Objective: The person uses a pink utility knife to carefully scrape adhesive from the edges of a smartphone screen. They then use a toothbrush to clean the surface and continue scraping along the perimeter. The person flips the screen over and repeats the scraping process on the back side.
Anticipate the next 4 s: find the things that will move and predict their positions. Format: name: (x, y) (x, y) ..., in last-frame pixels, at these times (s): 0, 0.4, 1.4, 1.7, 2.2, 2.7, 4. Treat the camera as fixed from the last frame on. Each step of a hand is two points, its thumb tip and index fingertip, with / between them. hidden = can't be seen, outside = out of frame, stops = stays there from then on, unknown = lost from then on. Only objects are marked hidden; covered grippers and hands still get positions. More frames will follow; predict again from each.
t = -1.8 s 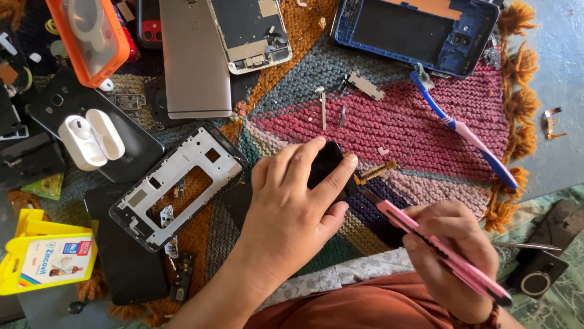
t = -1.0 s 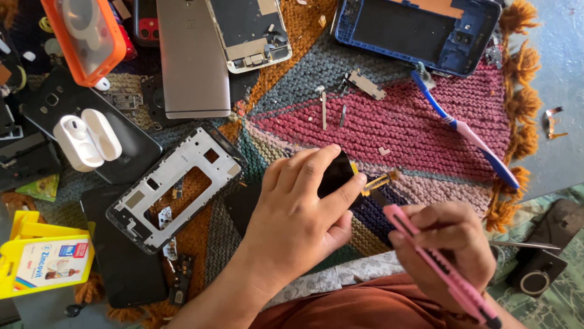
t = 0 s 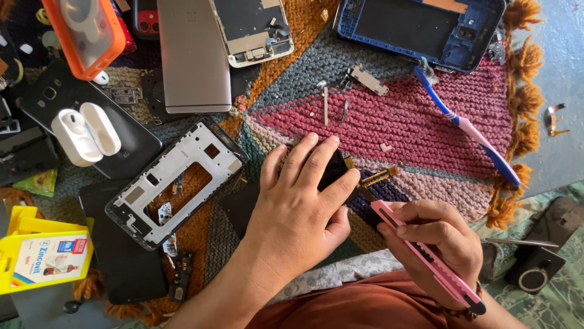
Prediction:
pink utility knife: (425, 255) (426, 252) (523, 209) (504, 212) (433, 256) (432, 254) (424, 249)
left hand: (340, 205)/(352, 171) (338, 206)/(354, 175) (339, 210)/(348, 164) (342, 210)/(348, 162) (351, 211)/(346, 154) (348, 209)/(355, 168) (347, 209)/(355, 169)
right hand: (382, 230)/(405, 232) (382, 230)/(406, 231) (489, 219)/(466, 214) (453, 218)/(435, 212) (387, 233)/(390, 223) (387, 234)/(392, 222) (383, 228)/(389, 221)

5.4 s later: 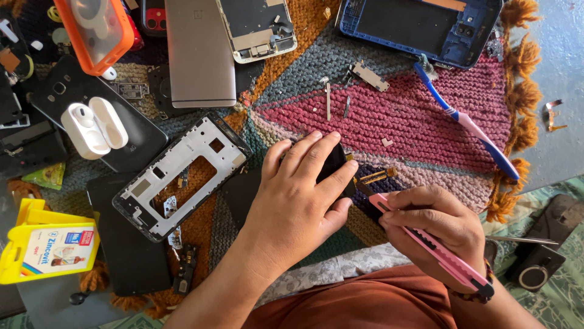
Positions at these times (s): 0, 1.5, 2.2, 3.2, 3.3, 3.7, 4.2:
pink utility knife: (428, 244) (419, 239) (412, 237) (421, 213) (426, 209) (463, 223) (446, 253)
black smartphone screen with flex cable: (289, 186) (306, 198) (307, 199) (305, 197) (305, 197) (290, 185) (288, 187)
left hand: (347, 200)/(352, 164) (360, 225)/(368, 163) (363, 229)/(368, 163) (359, 224)/(364, 160) (358, 222)/(363, 163) (348, 203)/(356, 174) (370, 226)/(375, 187)
right hand: (384, 227)/(389, 217) (382, 206)/(380, 197) (381, 208)/(382, 203) (378, 220)/(381, 179) (386, 203)/(387, 182) (416, 195)/(422, 179) (408, 218)/(423, 220)

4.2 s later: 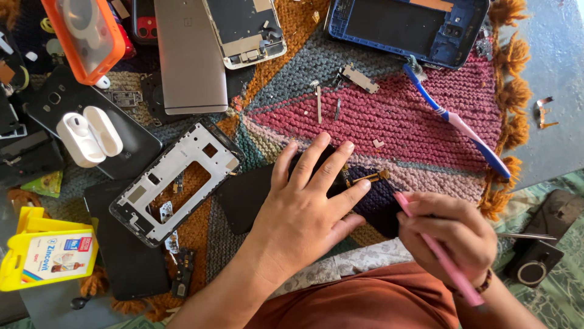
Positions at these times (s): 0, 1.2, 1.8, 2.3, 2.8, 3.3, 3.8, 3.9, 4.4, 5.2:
pink utility knife: (438, 249) (429, 116) (427, 117) (427, 117) (427, 117) (426, 115) (436, 219) (431, 215) (424, 217) (417, 222)
blue and pink toothbrush: (455, 120) (455, 120) (448, 223) (438, 223) (459, 127) (451, 129) stops
left hand: (363, 225)/(366, 186) (390, 244)/(395, 203) (387, 243)/(393, 200) (385, 245)/(392, 203) (381, 243)/(391, 203) stops
right hand: (401, 216)/(414, 218) (466, 141)/(478, 126) (442, 240)/(434, 213) (436, 234)/(427, 210) (473, 137)/(481, 124) (445, 130)/(445, 113) (401, 209)/(418, 203) (395, 210)/(410, 204) (389, 209)/(406, 207) (384, 212)/(400, 212)

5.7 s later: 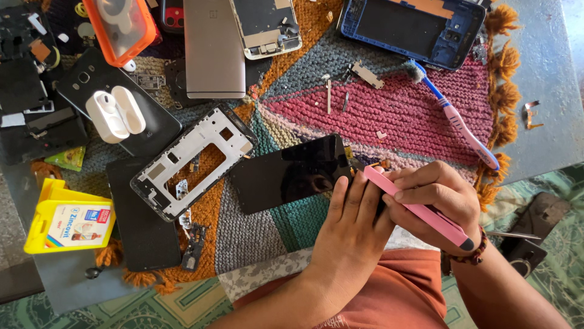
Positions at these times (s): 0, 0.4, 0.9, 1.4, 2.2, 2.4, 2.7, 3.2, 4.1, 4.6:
pink utility knife: (416, 207) (415, 207) (413, 204) (420, 186) (380, 173) (379, 176) (381, 173) (425, 208) (421, 202) (420, 201)
right hand: (385, 196)/(399, 195) (385, 195)/(400, 196) (383, 194)/(396, 192) (399, 177)/(394, 169) (368, 169)/(350, 152) (366, 172)/(349, 152) (366, 168)/(350, 147) (381, 188)/(386, 184) stops

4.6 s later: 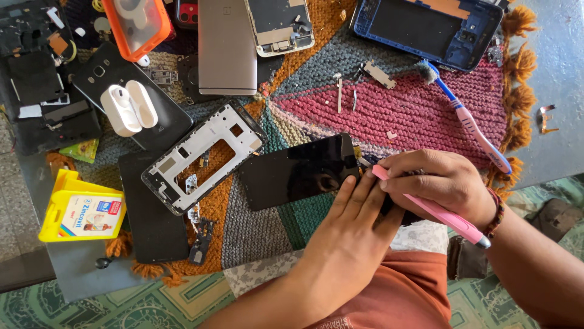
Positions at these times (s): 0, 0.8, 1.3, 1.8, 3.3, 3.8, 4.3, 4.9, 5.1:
left hand: (386, 229)/(395, 197) (356, 164)/(352, 168) (354, 165)/(351, 170) (350, 162)/(349, 169) (361, 158)/(357, 158) (368, 155)/(353, 150) (342, 137)/(338, 133) (291, 125)/(288, 122) (294, 130)/(294, 121)
right hand: (391, 193)/(391, 187) (393, 201)/(384, 188) (391, 197)/(383, 187) (392, 198)/(384, 187) (393, 198)/(385, 185) (392, 194)/(385, 183) (390, 192)/(385, 184) (390, 173)/(393, 174) (389, 173)/(391, 173)

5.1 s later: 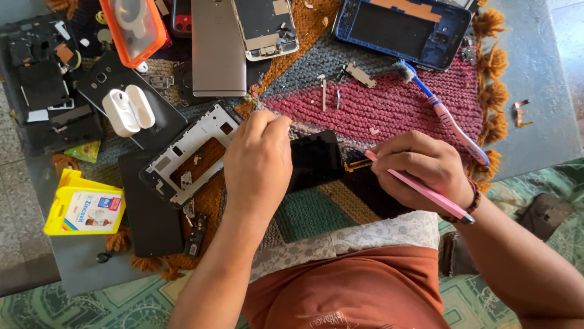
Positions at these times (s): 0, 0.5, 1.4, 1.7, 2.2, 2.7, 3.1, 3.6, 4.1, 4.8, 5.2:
pink utility knife: (418, 186) (431, 180) (478, 80) (471, 96) stops
blue and pink toothbrush: (443, 112) (443, 112) (443, 112) (441, 111) (408, 172) (382, 207) (394, 199) (381, 189) (387, 196) (384, 195) (383, 188)
left hand: (288, 129)/(287, 121) (300, 181)/(296, 161) (355, 225)/(355, 166) (334, 204)/(353, 168) (339, 205)/(352, 169) (340, 206)/(351, 171) (338, 207)/(351, 170) (340, 204)/(350, 169) (339, 208)/(348, 170) (340, 202)/(348, 168) (337, 208)/(348, 171)
right hand: (378, 167)/(378, 166) (400, 149)/(403, 150) (471, 103)/(492, 91) (447, 119)/(462, 112) (412, 189)/(408, 169) (386, 219)/(378, 187) (393, 213)/(383, 177) (385, 205)/(376, 171) (384, 211)/(375, 175) (381, 206)/(373, 173) (383, 203)/(375, 173)

